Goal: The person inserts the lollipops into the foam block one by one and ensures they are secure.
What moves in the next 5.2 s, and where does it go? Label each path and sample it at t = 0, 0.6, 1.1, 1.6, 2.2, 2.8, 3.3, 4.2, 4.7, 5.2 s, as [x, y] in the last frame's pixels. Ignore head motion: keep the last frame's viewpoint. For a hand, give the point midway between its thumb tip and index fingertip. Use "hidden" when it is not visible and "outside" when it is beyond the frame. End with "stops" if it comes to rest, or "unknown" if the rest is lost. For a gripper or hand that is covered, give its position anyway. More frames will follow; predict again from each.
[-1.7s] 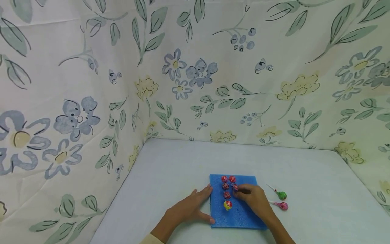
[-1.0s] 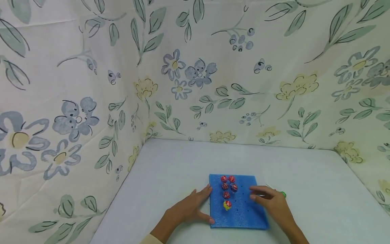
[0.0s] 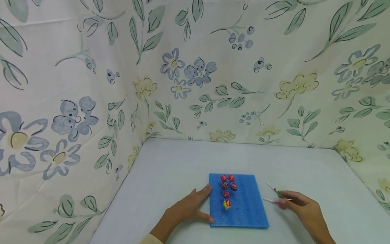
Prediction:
pink lollipop: [282, 204] [283, 205] [283, 204] [284, 199] [284, 193] [271, 190] [259, 190] [245, 191] [241, 191] [238, 194]
right hand: [280, 197] [282, 201] [281, 206] [281, 199] [281, 190] [269, 191] [258, 194] [242, 196] [237, 197] [237, 200]

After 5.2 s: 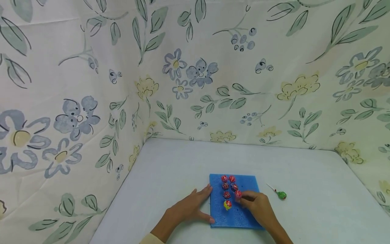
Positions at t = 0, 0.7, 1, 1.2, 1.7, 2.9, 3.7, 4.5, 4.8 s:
green lollipop: [282, 195] [282, 195] [282, 195] [282, 195] [282, 195] [282, 196] [283, 195] [284, 187] [277, 189]
right hand: [238, 201] [237, 202] [240, 199] [244, 198] [259, 194] [283, 192] [284, 196] [281, 185] [274, 186]

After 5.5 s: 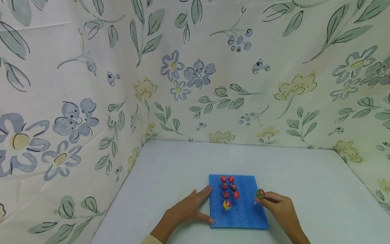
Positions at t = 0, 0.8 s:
green lollipop: [260, 194] [246, 199]
right hand: [256, 198] [244, 205]

